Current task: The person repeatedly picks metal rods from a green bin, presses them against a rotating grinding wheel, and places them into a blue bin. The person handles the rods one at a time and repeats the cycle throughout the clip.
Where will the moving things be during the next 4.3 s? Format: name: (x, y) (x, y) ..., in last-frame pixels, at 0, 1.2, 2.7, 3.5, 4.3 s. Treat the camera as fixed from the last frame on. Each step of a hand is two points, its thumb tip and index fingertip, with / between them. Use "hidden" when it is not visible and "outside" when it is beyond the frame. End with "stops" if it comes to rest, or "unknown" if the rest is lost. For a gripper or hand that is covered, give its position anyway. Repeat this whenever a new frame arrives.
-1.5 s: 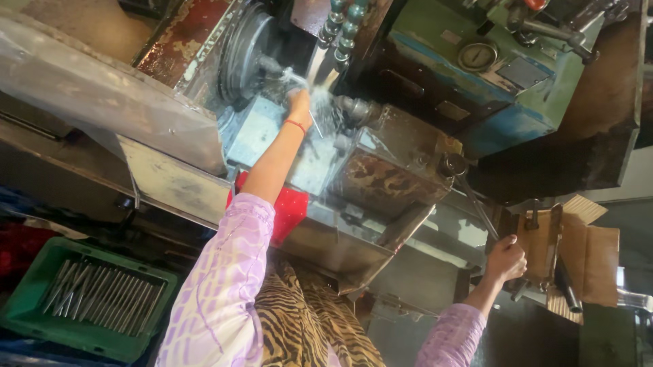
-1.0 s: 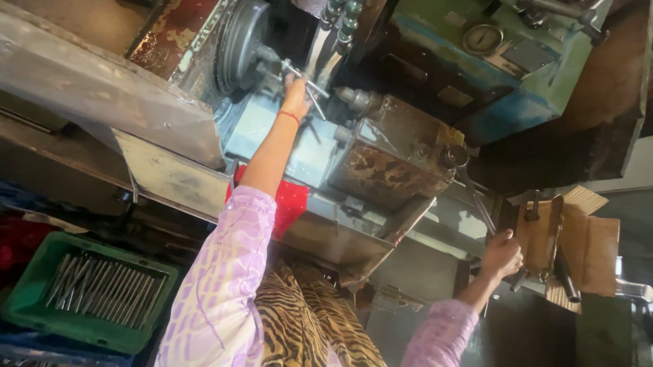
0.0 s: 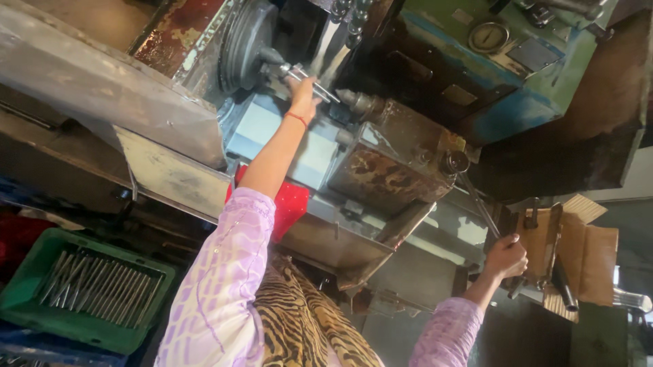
long steel lever: (482, 208) (488, 220) stops
steel rod: (320, 92) (314, 64) (156, 255) (168, 254) (155, 239)
metal ring clamp with tail: (297, 70) (287, 34) (137, 258) (136, 263) (117, 249)
small metal snap gauge: hidden hidden (179, 241) (197, 263) (273, 233)
left hand: (317, 69)/(297, 57) (310, 29)/(303, 32) (130, 240)/(132, 227) (119, 241)/(120, 252) (108, 238)/(117, 244)
right hand: (522, 228)/(507, 240) (414, 296)/(415, 296) (166, 240)/(180, 243) (190, 261)/(201, 256) (283, 237)/(277, 226)

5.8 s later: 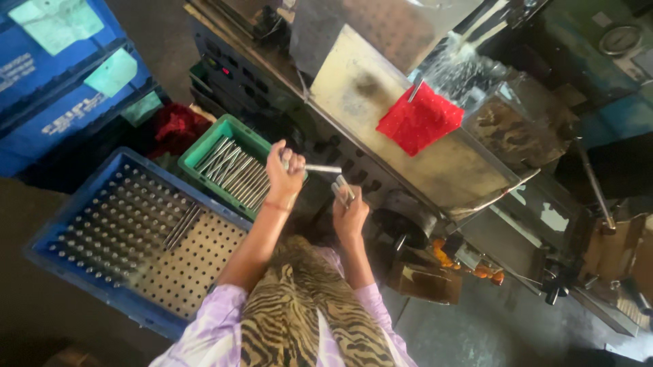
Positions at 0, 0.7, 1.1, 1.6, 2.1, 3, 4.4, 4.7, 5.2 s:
steel rod: (313, 167) (319, 167) (345, 173) (317, 130) (335, 141) (267, 173) hidden hidden hidden
steel rod: hidden hidden hidden hidden hidden hidden (197, 225) (229, 203) (341, 175)
metal ring clamp with tail: (287, 163) (300, 161) (299, 144) (297, 122) (337, 136) (269, 171) (354, 196) (350, 192) (347, 170)
small metal snap gauge: (342, 190) (358, 189) (363, 182) (475, 169) (478, 161) (484, 146) stops
left hand: (288, 139)/(284, 154) (308, 140)/(300, 143) (346, 158)/(337, 153) (312, 107)/(310, 110) (349, 136)/(347, 137) (288, 157)/(286, 168) (202, 231)/(199, 238) (229, 208)/(227, 201) (343, 184)/(348, 161)
right hand: (340, 188)/(343, 186) (359, 186)/(353, 191) (356, 173)/(355, 179) (467, 169)/(474, 165) (445, 158)/(444, 157) (299, 168)/(294, 166) (367, 207)/(368, 203) (361, 203)/(364, 198) (369, 183)/(364, 178)

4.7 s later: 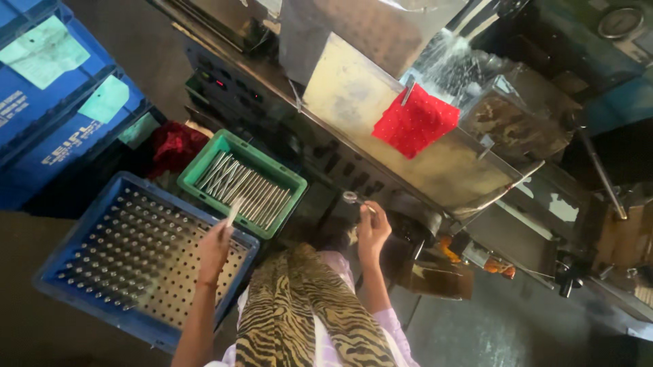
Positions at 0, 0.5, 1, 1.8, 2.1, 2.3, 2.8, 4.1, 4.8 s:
long steel lever: (603, 173) (603, 173) (603, 173) (603, 173) (603, 173) (603, 173) (583, 185) (573, 189) (600, 174)
steel rod: hidden hidden hidden (455, 36) (455, 36) (455, 36) (455, 36) (452, 42) (492, 23)
steel rod: (231, 217) (341, 182) (358, 183) (390, 167) (426, 158) (459, 145) (435, 75) (429, 52) hidden
metal ring clamp with tail: (351, 198) (346, 176) (361, 181) (391, 167) (424, 160) (456, 149) (426, 54) (405, 43) hidden
metal ring clamp with tail: hidden hidden hidden hidden (434, 26) (434, 26) (434, 26) (432, 31) outside
left hand: (231, 223)/(229, 215) (344, 191)/(346, 167) (368, 189)/(366, 173) (406, 176)/(401, 171) (442, 168)/(437, 161) (475, 156)/(471, 150) (449, 46)/(442, 44) (436, 35)/(417, 28) (461, 4)/(458, 19)
right hand: (363, 209)/(366, 203) (369, 189)/(365, 183) (386, 197)/(379, 193) (408, 186)/(408, 187) (440, 183)/(436, 180) (457, 175)/(465, 169) (602, 198)/(602, 214) (590, 219)/(589, 233) (482, 193)/(485, 185)

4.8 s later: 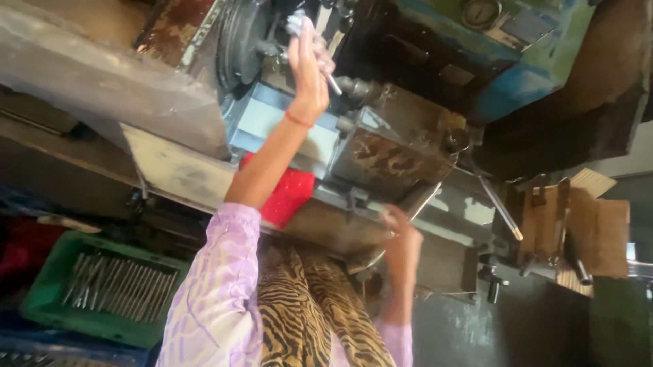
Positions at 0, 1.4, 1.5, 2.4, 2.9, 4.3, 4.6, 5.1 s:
steel rod: (321, 63) (194, 285) (201, 279) (250, 271) (229, 272) (167, 285) (119, 328) outside
metal ring clamp with tail: (297, 22) (175, 271) (184, 265) (233, 248) (208, 239) (171, 277) (129, 312) (82, 344)
small metal snap gauge: (355, 199) (256, 269) (253, 274) (272, 280) (377, 201) (374, 206) stops
left hand: (305, 25)/(311, 40) (202, 228)/(199, 227) (200, 215)/(198, 220) (239, 207)/(247, 209) (229, 208)/(228, 220) (203, 239)/(202, 259) (172, 263)/(168, 284) (133, 284)/(135, 300)
right hand: (390, 223)/(392, 213) (271, 242)/(276, 246) (272, 250)/(274, 251) (304, 249)/(297, 255) (381, 178)/(391, 178) (230, 242)/(227, 254) (195, 258)/(192, 269) (175, 274)/(161, 270)

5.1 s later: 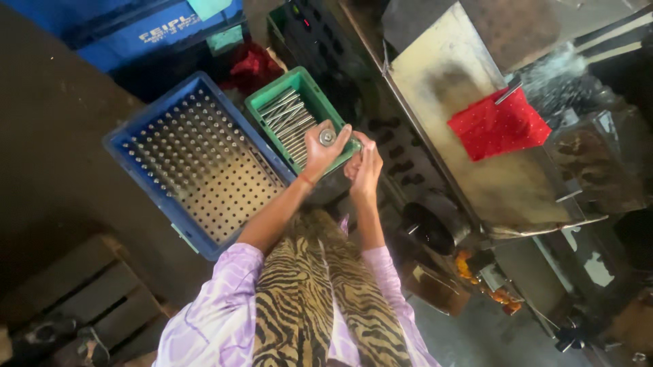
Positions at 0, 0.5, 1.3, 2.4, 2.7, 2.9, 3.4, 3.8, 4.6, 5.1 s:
steel rod: (326, 139) (336, 157) hidden hidden hidden hidden hidden hidden hidden hidden
steel rod: hidden hidden (258, 169) (381, 168) (428, 183) (440, 192) (464, 208) (486, 218) (510, 191) (486, 159)
metal ring clamp with tail: (328, 137) (390, 118) (405, 199) (415, 172) (436, 182) (448, 191) (485, 203) (491, 220) (515, 192) (491, 160)
left hand: (350, 127)/(338, 140) (362, 155)/(352, 154) (261, 181)/(270, 164) (386, 165)/(385, 170) (431, 191)/(442, 175) (448, 203)/(455, 189) (498, 219)/(495, 215) (497, 233)/(502, 224) (521, 205)/(524, 196) (499, 173)/(503, 164)
right hand: (372, 142)/(356, 134) (402, 139)/(404, 137) (412, 216)/(415, 214) (427, 197)/(427, 190) (451, 209)/(449, 201) (462, 218)/(459, 211) (489, 236)/(483, 235) (489, 244)/(494, 246) (511, 236)/(506, 234) (487, 205)/(483, 204)

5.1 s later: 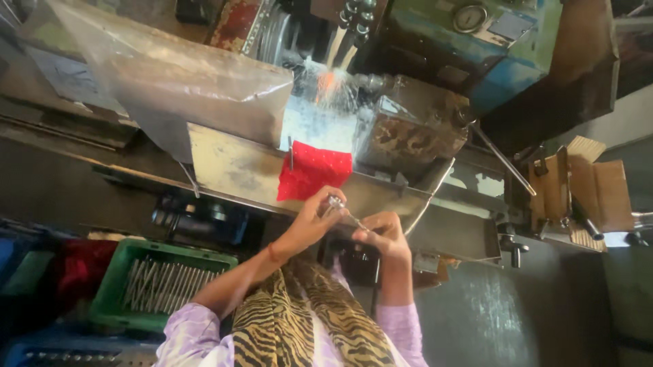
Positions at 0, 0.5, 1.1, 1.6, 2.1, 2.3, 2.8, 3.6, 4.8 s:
long steel lever: (504, 161) (504, 161) (495, 162) stops
steel rod: (330, 208) (349, 147) (329, 109) (327, 107) (327, 108) (325, 107) (325, 106) (327, 99) (330, 104)
metal ring clamp with tail: (336, 203) (351, 124) (313, 87) (310, 81) (311, 84) (310, 84) (311, 84) (312, 80) (307, 87)
left hand: (347, 212)/(345, 201) (361, 108)/(354, 115) (328, 69)/(321, 73) (323, 71)/(317, 73) (321, 71)/(314, 73) (320, 71)/(314, 72) (320, 71)/(313, 69) (324, 66)/(314, 62) (324, 73)/(308, 69)
right hand: (363, 240)/(361, 237) (448, 175)/(454, 179) (526, 170)/(522, 184) (534, 172)/(521, 190) (532, 173)/(523, 189) (532, 173)/(523, 188) (531, 174)/(523, 189) (527, 178)/(520, 193) (538, 176)/(525, 192)

